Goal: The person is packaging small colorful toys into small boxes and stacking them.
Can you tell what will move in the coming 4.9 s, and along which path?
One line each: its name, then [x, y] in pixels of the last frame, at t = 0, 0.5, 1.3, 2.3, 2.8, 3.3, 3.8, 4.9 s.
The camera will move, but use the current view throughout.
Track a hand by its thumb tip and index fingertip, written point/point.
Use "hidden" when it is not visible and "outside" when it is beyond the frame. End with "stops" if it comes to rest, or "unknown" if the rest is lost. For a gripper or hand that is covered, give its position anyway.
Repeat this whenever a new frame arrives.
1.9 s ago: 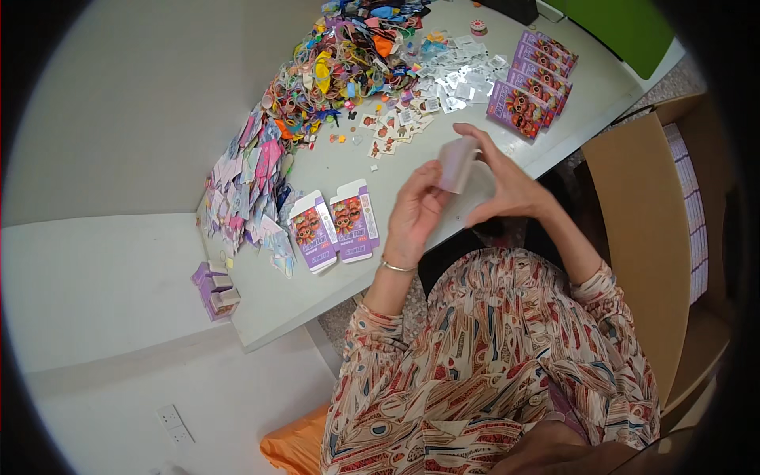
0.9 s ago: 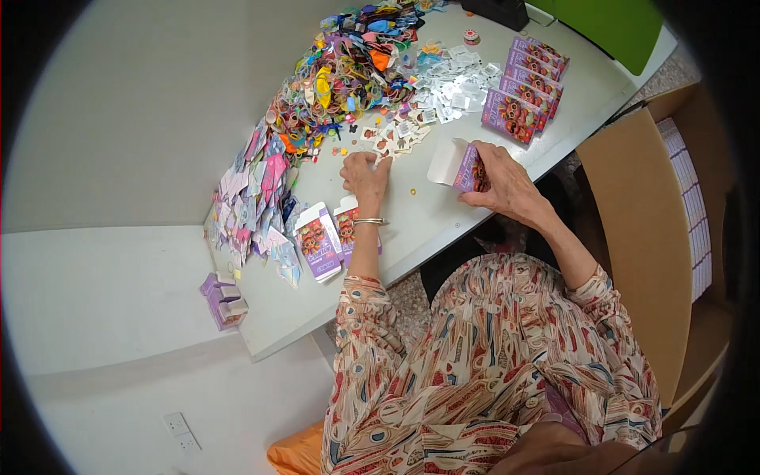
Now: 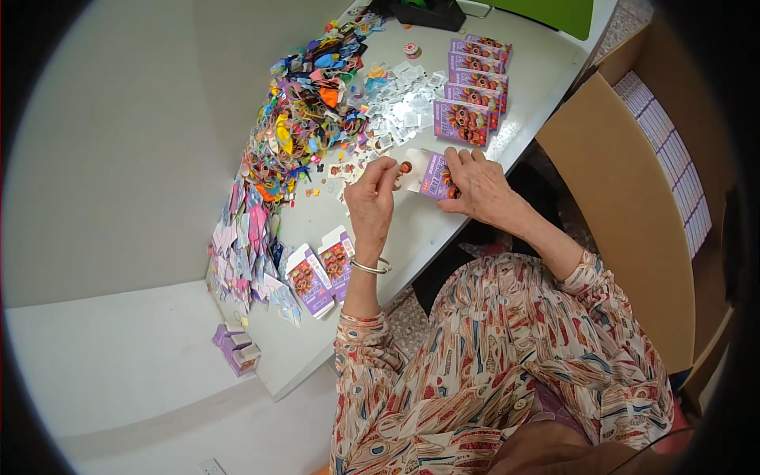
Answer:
purple toy box: [441, 177] [444, 174] [445, 173] [433, 179] [429, 178] [428, 183] [423, 183] [421, 181]
green picture card: hidden hidden hidden hidden [377, 169] [412, 179] [409, 178] hidden
left hand: [395, 169]/[395, 162] [402, 125]/[390, 116] [392, 124]/[390, 124] [265, 211]/[262, 213] [351, 186]/[349, 179] [373, 179]/[375, 172] [323, 141]/[309, 145] [302, 161]/[307, 162]
right hand: [448, 207]/[454, 156] [451, 204]/[460, 154] [450, 200]/[461, 157] [436, 203]/[443, 163] [434, 205]/[442, 161] [435, 209]/[442, 170] [429, 207]/[439, 166] [429, 206]/[439, 169]

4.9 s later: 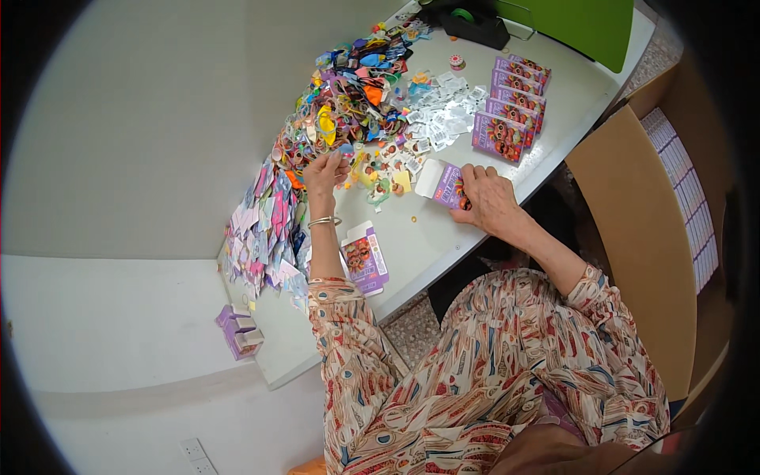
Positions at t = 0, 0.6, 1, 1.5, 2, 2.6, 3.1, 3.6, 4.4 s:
blue hair tie toy: [344, 151] [388, 198] [393, 188] [435, 185] [446, 177] hidden hidden hidden hidden
left hand: [339, 153]/[342, 155] [392, 201]/[388, 196] [396, 189]/[393, 177] [433, 191]/[435, 172] [438, 195]/[443, 185] [444, 191]/[438, 169] [455, 197]/[448, 178] [456, 197]/[447, 174] [452, 192]/[446, 172]
right hand: [457, 213]/[471, 179] [457, 214]/[471, 179] [457, 214]/[470, 179] [459, 219]/[472, 184] [458, 219]/[467, 171] [459, 211]/[462, 152] [461, 216]/[457, 166] [463, 216]/[457, 166] [463, 219]/[469, 166]

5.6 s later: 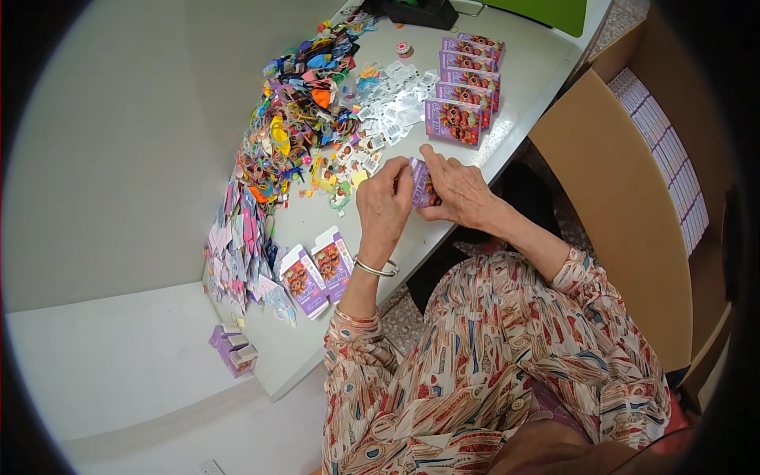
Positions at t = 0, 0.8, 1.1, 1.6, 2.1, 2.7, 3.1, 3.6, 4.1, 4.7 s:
purple toy box: [423, 184] [423, 182] [420, 182] [449, 139] [458, 132] [455, 123] stops
purple toy box: [334, 264] [334, 264] [334, 264] [334, 264] [334, 264] [334, 264] [334, 264] [340, 266] [401, 201] [412, 192]
purple toy box: [452, 122] [452, 122] [452, 122] [452, 122] [452, 122] [459, 103] stops
left hand: [410, 171]/[407, 167] [405, 195]/[402, 186] [412, 195]/[406, 184] [429, 148]/[410, 133] [462, 157]/[438, 128] [463, 146]/[433, 118] [406, 222]/[380, 199] [339, 252]/[325, 247] [389, 187]/[382, 195] [399, 203]/[376, 180]
right hand: [430, 210]/[430, 148] [429, 207]/[421, 150] [426, 206]/[420, 149] [459, 97]/[479, 50] [467, 42]/[478, 43] [473, 46]/[474, 41] [451, 81]/[450, 58] [410, 242]/[406, 210] [406, 233]/[417, 170] [416, 220]/[439, 182]

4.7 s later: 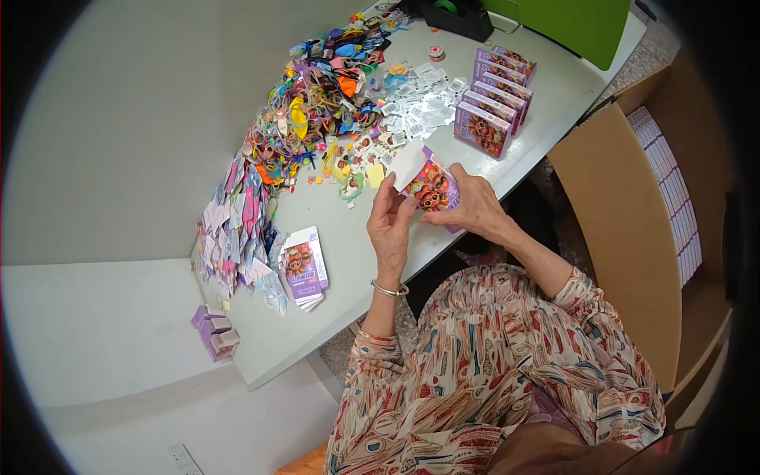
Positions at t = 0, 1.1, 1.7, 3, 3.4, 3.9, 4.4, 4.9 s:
purple toy box: [432, 190] [450, 205] [452, 210] [456, 173] [463, 173] [459, 173] [452, 182] [458, 176]
small cartoon sticker: hidden hidden hidden hidden hidden [378, 150] [429, 162] [427, 171]
left hand: [413, 200]/[393, 174] [436, 214]/[424, 173] [420, 195]/[422, 185] [387, 176]/[373, 176] [369, 167]/[366, 171] [376, 154]/[372, 151] [418, 166]/[418, 156] [399, 137]/[392, 137]
right hand: [428, 219]/[454, 186] [446, 224]/[446, 206] [449, 229]/[441, 208] [451, 195]/[466, 144] [460, 199]/[473, 149] [458, 200]/[471, 151] [459, 210]/[471, 168] [462, 202]/[476, 164]

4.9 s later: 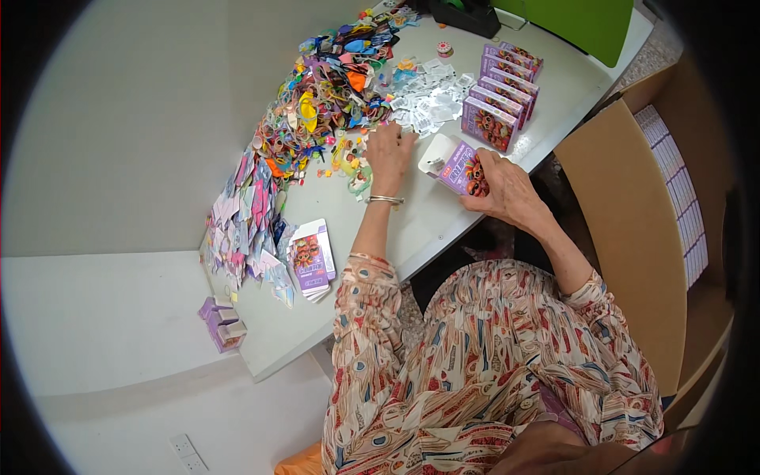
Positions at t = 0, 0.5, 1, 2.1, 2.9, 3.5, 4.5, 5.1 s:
purple toy box: [464, 171] [465, 181] [472, 185] [458, 187] [459, 186] [457, 185] [461, 184] [446, 180]
small cartoon sticker: [435, 166] [435, 181] [465, 194] hidden hidden hidden hidden hidden
dark blue picture card: hidden hidden hidden hidden hidden hidden [286, 164] [369, 162]
left hand: [408, 133]/[401, 133] [405, 133]/[400, 131] [423, 176]/[421, 168] [337, 175]/[339, 177] [276, 199]/[272, 201] [274, 202]/[267, 197] [295, 172]/[275, 160] [335, 164]/[333, 164]
right hand: [469, 198]/[483, 161] [467, 207]/[474, 155] [469, 213]/[473, 160] [458, 208]/[464, 160] [462, 208]/[467, 157] [459, 206]/[465, 156] [461, 204]/[467, 155] [450, 205]/[456, 156]

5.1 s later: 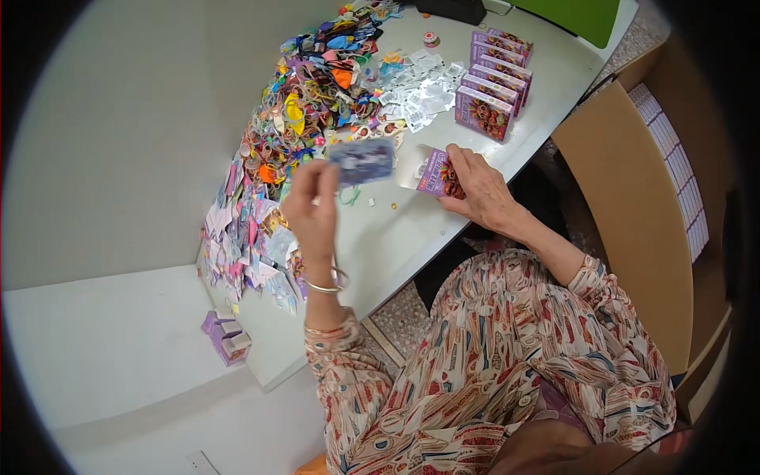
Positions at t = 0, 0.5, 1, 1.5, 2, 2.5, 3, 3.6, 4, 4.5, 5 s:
purple toy box: [442, 175] [441, 186] [440, 178] [449, 192] [453, 188] [471, 191] [462, 187] [452, 185] [449, 184] [446, 182] [442, 182]
dark blue picture card: [361, 163] [420, 178] [424, 170] [442, 191] [447, 186] hidden hidden hidden hidden hidden hidden
green hair tie toy: [349, 194] [349, 194] [349, 194] [347, 188] [411, 196] [445, 204] [438, 170] [431, 169] [428, 180] [428, 175] [427, 171]
left hand: [326, 168]/[324, 168] [413, 189]/[412, 178] [351, 187]/[339, 177] [336, 196]/[337, 192] [391, 195]/[388, 183] [432, 209]/[432, 197] [441, 201]/[441, 175] [429, 186]/[432, 172] [350, 164]/[346, 161] [342, 165]/[339, 162] [414, 178]/[411, 169]
right hand: [447, 200]/[450, 149] [447, 209]/[449, 158] [447, 203]/[454, 151] [453, 215]/[449, 160] [458, 213]/[457, 161] [460, 219]/[464, 167] [453, 213]/[461, 162] [449, 210]/[459, 160] [447, 206]/[458, 157] stops

